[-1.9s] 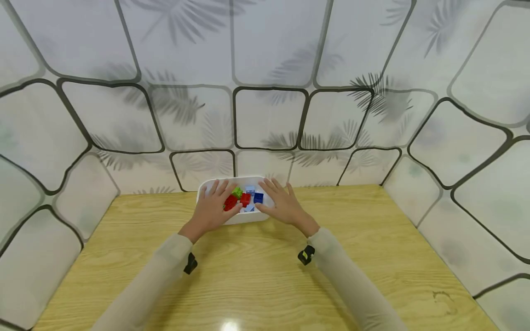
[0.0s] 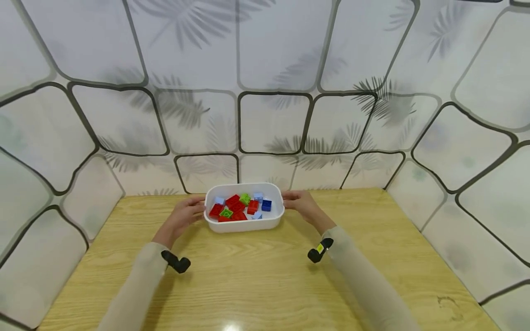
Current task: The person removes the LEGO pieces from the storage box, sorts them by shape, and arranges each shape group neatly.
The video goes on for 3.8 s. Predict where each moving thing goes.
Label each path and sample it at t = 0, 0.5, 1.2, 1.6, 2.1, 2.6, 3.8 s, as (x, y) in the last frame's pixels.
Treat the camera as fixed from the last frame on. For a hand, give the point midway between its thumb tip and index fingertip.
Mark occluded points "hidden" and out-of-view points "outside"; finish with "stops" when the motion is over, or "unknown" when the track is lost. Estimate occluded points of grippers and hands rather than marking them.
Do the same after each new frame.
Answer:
white plastic storage box: (244, 207) (253, 214) stops
dark blue square LEGO brick: (267, 205) (275, 212) stops
light blue square LEGO brick: (258, 215) (266, 224) stops
right hand: (281, 198) (291, 206) (292, 207) (288, 201) (272, 203) (271, 210) (272, 214)

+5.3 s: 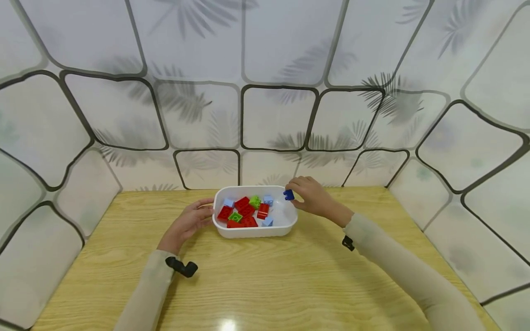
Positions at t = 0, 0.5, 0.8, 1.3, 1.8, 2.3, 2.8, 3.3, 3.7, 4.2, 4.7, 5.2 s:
dark blue square LEGO brick: (289, 195) (305, 189) (308, 194) (305, 203) (308, 205) (309, 205) (306, 202) (302, 201) stops
right hand: (288, 196) (305, 190) (308, 194) (306, 203) (309, 204) (311, 204) (309, 203) (305, 201) stops

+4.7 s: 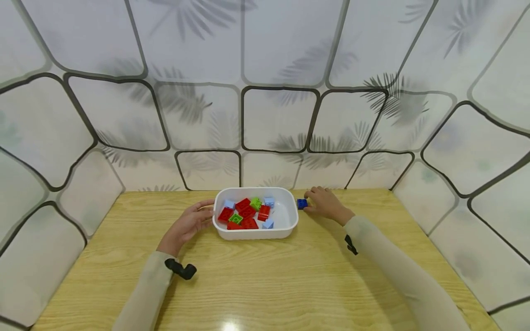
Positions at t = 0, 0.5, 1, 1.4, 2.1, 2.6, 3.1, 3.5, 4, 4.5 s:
right hand: (304, 205) (305, 204) (305, 203) (301, 201) (282, 198) (266, 212) (264, 223) stops

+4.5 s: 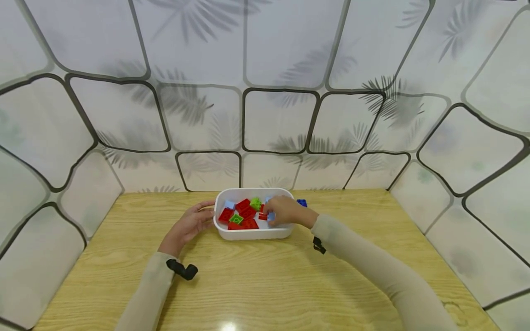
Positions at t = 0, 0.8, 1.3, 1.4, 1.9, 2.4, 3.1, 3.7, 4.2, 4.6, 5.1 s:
light blue square LEGO brick: (271, 216) (283, 203) (301, 197) (303, 197) (315, 199) (314, 203) stops
right hand: (267, 221) (280, 203) (300, 197) (302, 197) (313, 199) (313, 205) stops

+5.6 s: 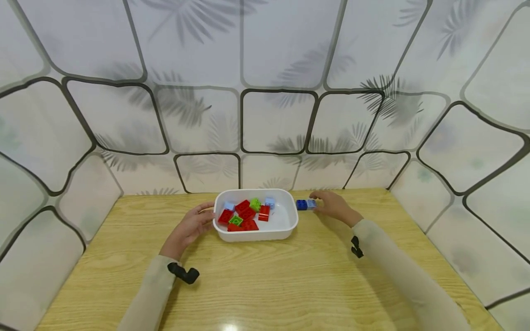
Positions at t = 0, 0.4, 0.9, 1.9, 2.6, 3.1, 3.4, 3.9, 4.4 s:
right hand: (311, 203) (311, 197) (294, 196) (270, 205) (267, 205) (269, 204) stops

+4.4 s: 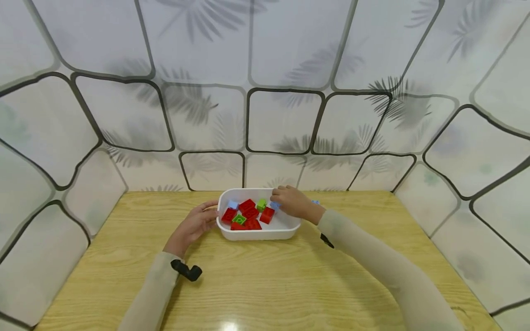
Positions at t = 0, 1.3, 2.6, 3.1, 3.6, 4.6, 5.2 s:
light blue square LEGO brick: (274, 205) (295, 191) (331, 196) (331, 199) (327, 203) stops
right hand: (275, 203) (295, 192) (330, 197) (331, 200) (326, 205) stops

